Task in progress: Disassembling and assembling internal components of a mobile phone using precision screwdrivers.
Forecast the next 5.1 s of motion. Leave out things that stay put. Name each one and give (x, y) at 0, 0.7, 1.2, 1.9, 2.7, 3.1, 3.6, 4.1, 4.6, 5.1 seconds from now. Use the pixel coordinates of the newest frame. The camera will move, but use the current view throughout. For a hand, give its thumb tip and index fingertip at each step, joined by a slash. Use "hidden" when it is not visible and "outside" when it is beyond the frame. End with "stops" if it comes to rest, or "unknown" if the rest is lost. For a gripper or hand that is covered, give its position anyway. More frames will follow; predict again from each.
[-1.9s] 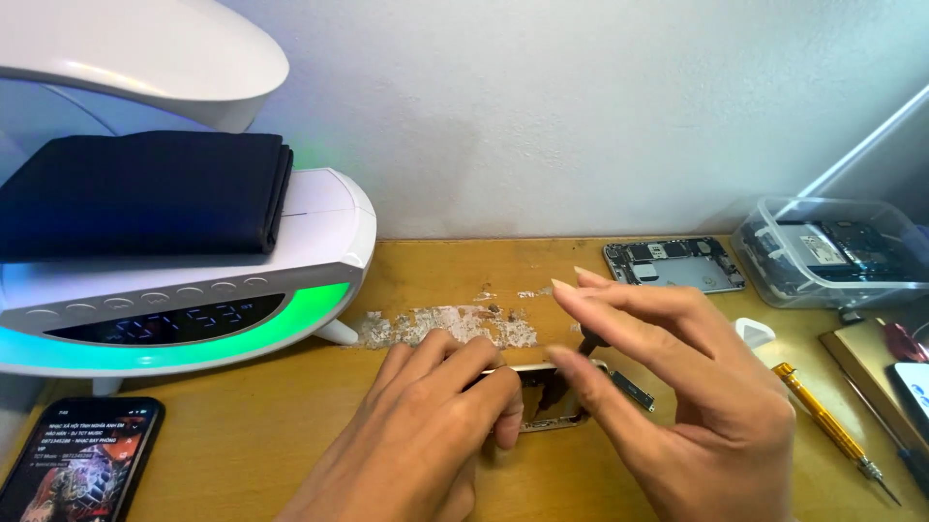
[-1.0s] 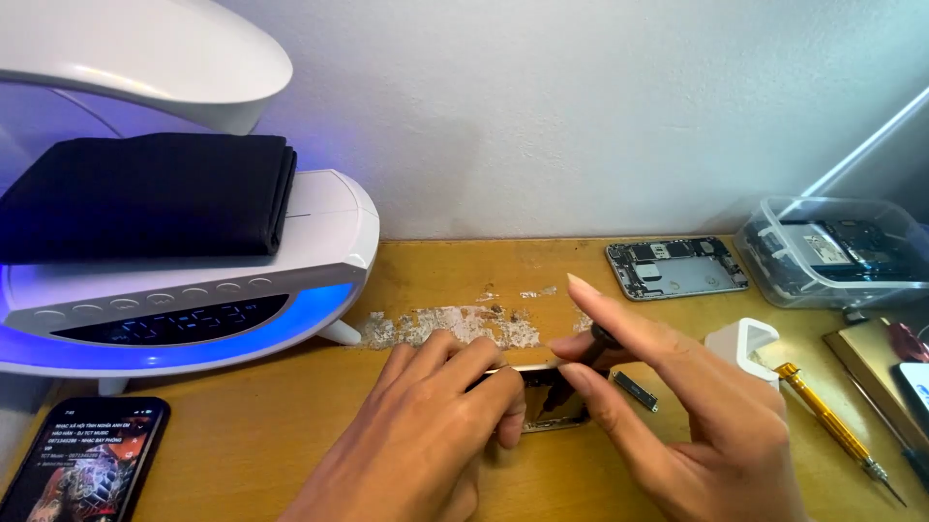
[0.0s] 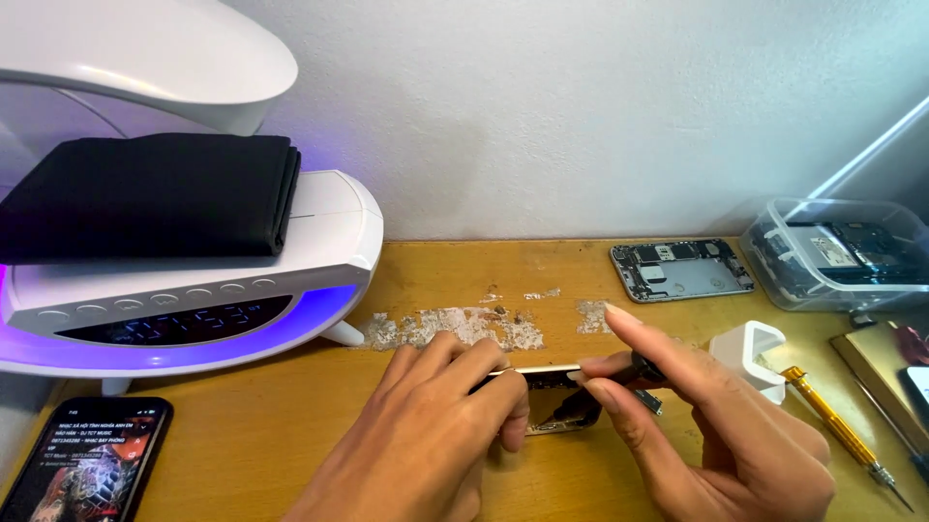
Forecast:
black precision screwdriver: (592, 393) (598, 394) (667, 426) (597, 407) (573, 390) (563, 384) (565, 389) (565, 393) (590, 403) (583, 412)
left hand: (463, 439)/(505, 440) (456, 444)/(504, 440) (445, 449)/(503, 447) (456, 444)/(506, 434) (450, 451)/(496, 450) (467, 445)/(493, 451) (467, 444)/(493, 451) (468, 446)/(495, 451) (461, 442)/(491, 451) (462, 439)/(491, 448)
right hand: (602, 361)/(619, 308) (610, 363)/(630, 300) (670, 405)/(693, 324) (606, 385)/(624, 342) (568, 363)/(588, 308) (548, 376)/(555, 303) (586, 382)/(564, 301) (584, 383)/(557, 314) (576, 366)/(617, 303) (563, 380)/(596, 329)

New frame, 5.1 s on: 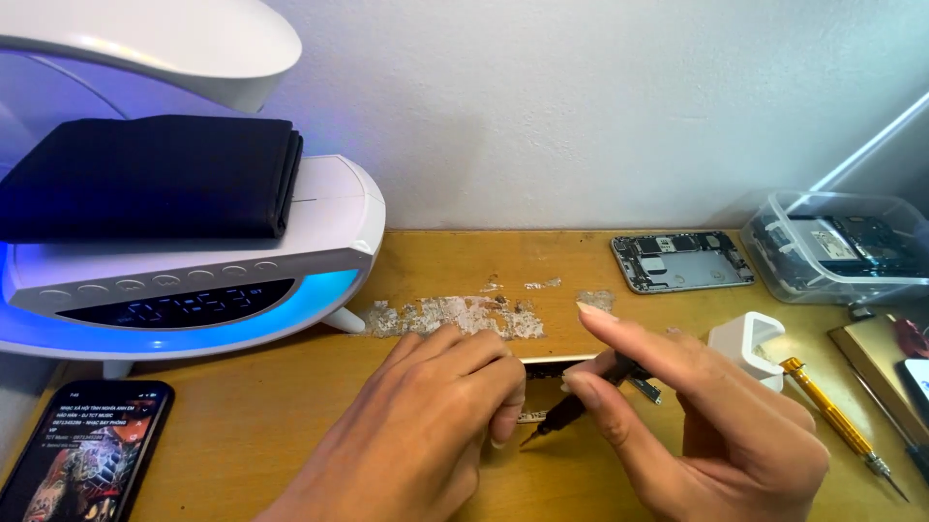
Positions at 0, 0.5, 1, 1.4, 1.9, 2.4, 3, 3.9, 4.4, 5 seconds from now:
open gold phone housing: (521, 391) (521, 391) (521, 391) (521, 390) (521, 391) (515, 379) (457, 364) (447, 370) stops
black precision screwdriver: (584, 396) (576, 392) (572, 390) (574, 391) (574, 389) (600, 401) (633, 439) (643, 429) (653, 420) (661, 416)
left hand: (462, 425)/(491, 434) (459, 426)/(490, 432) (452, 426)/(489, 434) (460, 425)/(489, 434) (446, 425)/(488, 434) (454, 409)/(495, 419) (424, 397)/(457, 389) (564, 521)/(536, 499) outside outside/(539, 516)
right hand: (564, 365)/(597, 314) (561, 363)/(596, 323) (557, 363)/(588, 326) (560, 364)/(589, 332) (560, 364)/(591, 337) (592, 361)/(628, 325) (638, 395)/(655, 352) (658, 375)/(674, 335) (671, 371)/(691, 327) (679, 367)/(700, 323)

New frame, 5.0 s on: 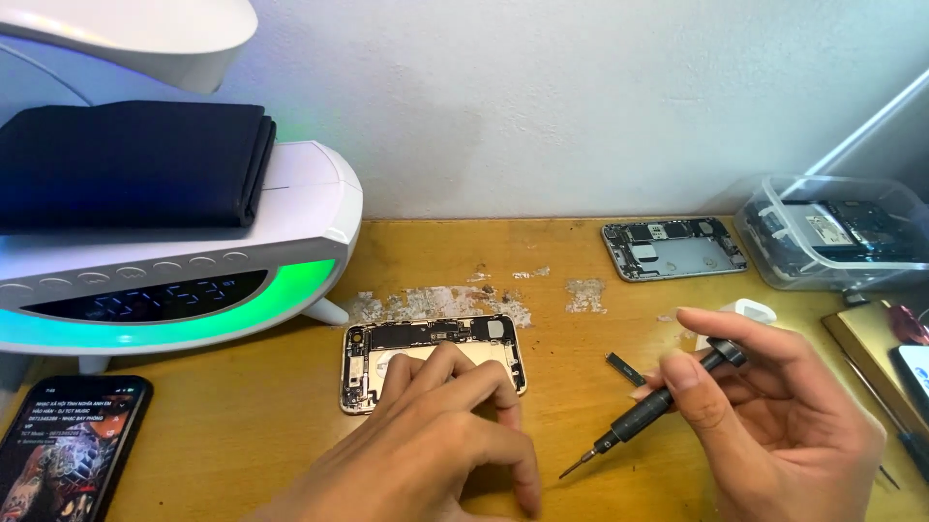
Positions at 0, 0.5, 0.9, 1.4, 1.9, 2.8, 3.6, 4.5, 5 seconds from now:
black precision screwdriver: (647, 410) (674, 398) (766, 359) (818, 335) (795, 341) (796, 347) (823, 341) (755, 376) (707, 392)
small silver metal bracket: hidden (508, 447) (546, 457) (597, 470) (654, 484) stops
left hand: outside/(524, 511) (520, 484)/(508, 450) (525, 465)/(493, 458) (660, 495)/(629, 465) (491, 376)/(475, 394) (479, 382)/(466, 390) (480, 371)/(454, 387) (446, 398)/(442, 350) (397, 438)/(383, 322)
right hand: (666, 360)/(687, 314) (696, 340)/(721, 297) (813, 299)/(844, 258) (880, 270)/(903, 236) (851, 275)/(876, 239) (841, 278)/(861, 243) (880, 276)/(892, 236) (787, 305)/(807, 255) (725, 327)/(745, 279)

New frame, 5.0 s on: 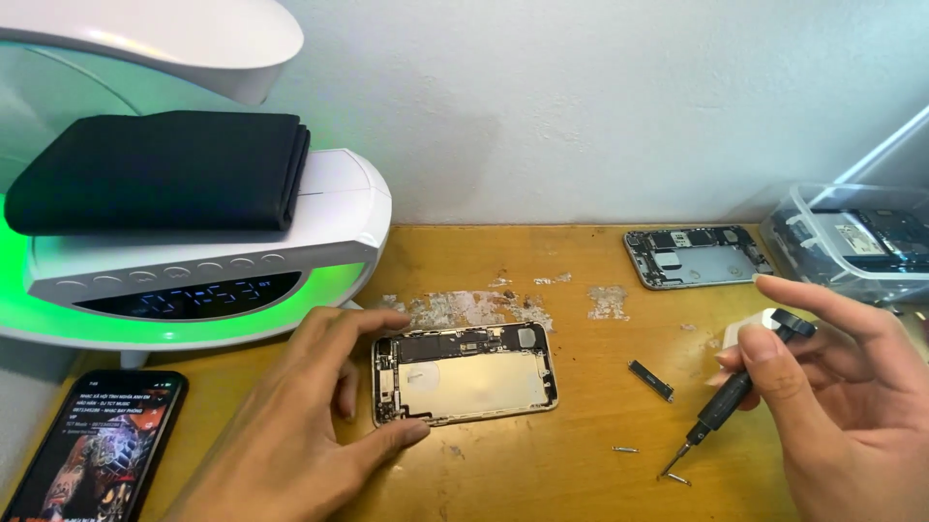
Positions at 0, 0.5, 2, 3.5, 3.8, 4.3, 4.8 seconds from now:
open gold phone housing: (464, 376) (469, 388) (471, 386) (477, 391) stops
black precision screwdriver: (732, 394) (653, 389) (463, 361) (453, 361) (449, 362) (454, 367) (453, 376)
left hand: (420, 432)/(407, 320) (401, 434)/(422, 368) (407, 426)/(380, 419) (409, 430)/(401, 387) stops
right hand: (749, 330)/(771, 282) (651, 345)/(692, 280) (448, 334)/(445, 273) (439, 333)/(415, 268) (427, 345)/(407, 271) (442, 342)/(428, 262) (432, 348)/(416, 282)

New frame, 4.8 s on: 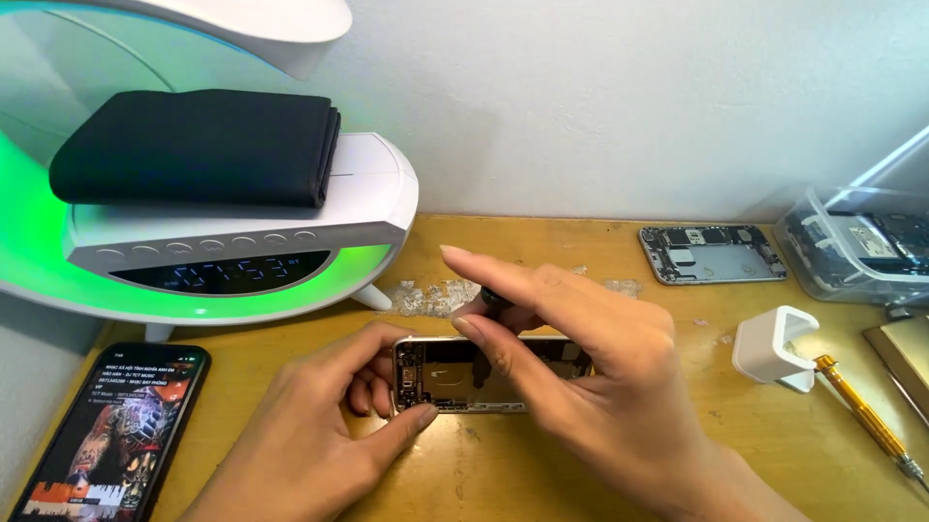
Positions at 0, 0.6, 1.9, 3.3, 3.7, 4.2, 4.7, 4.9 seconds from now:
black precision screwdriver: (482, 352) (484, 351) (441, 418) (464, 350) stops
right hand: (461, 326)/(449, 260) (463, 324)/(449, 262) (429, 382)/(408, 305) (461, 329)/(455, 263) (455, 320)/(449, 253) stops

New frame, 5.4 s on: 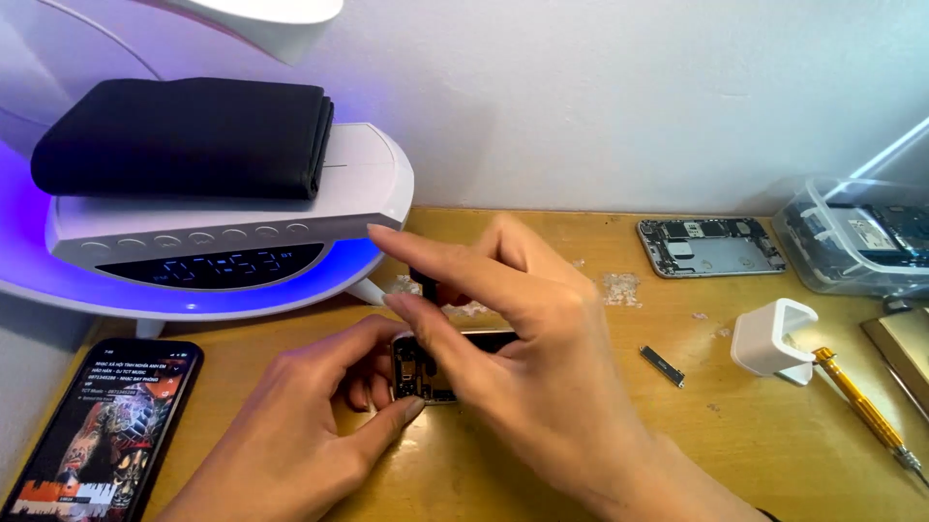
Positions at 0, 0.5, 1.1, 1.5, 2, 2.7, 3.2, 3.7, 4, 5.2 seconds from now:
black precision screwdriver: (428, 331) (431, 329) (430, 330) (429, 337) (446, 363) (527, 345) (685, 364) (670, 376) (669, 378) (440, 373)
left hand: (419, 404)/(419, 361) (420, 403)/(419, 367) (421, 403)/(404, 387) (419, 404)/(427, 341) (421, 411)/(429, 299) (422, 402)/(420, 300) (450, 508)/(479, 407) (408, 486)/(458, 443) (410, 492)/(454, 473) (429, 435)/(414, 317)
right hand: (402, 303)/(382, 230) (410, 306)/(379, 227) (401, 331)/(374, 247) (415, 317)/(388, 234) (429, 327)/(409, 250) (527, 311)/(526, 233) (707, 310)/(726, 253) (689, 319)/(704, 265) (686, 321)/(699, 268) (410, 384)/(439, 316)

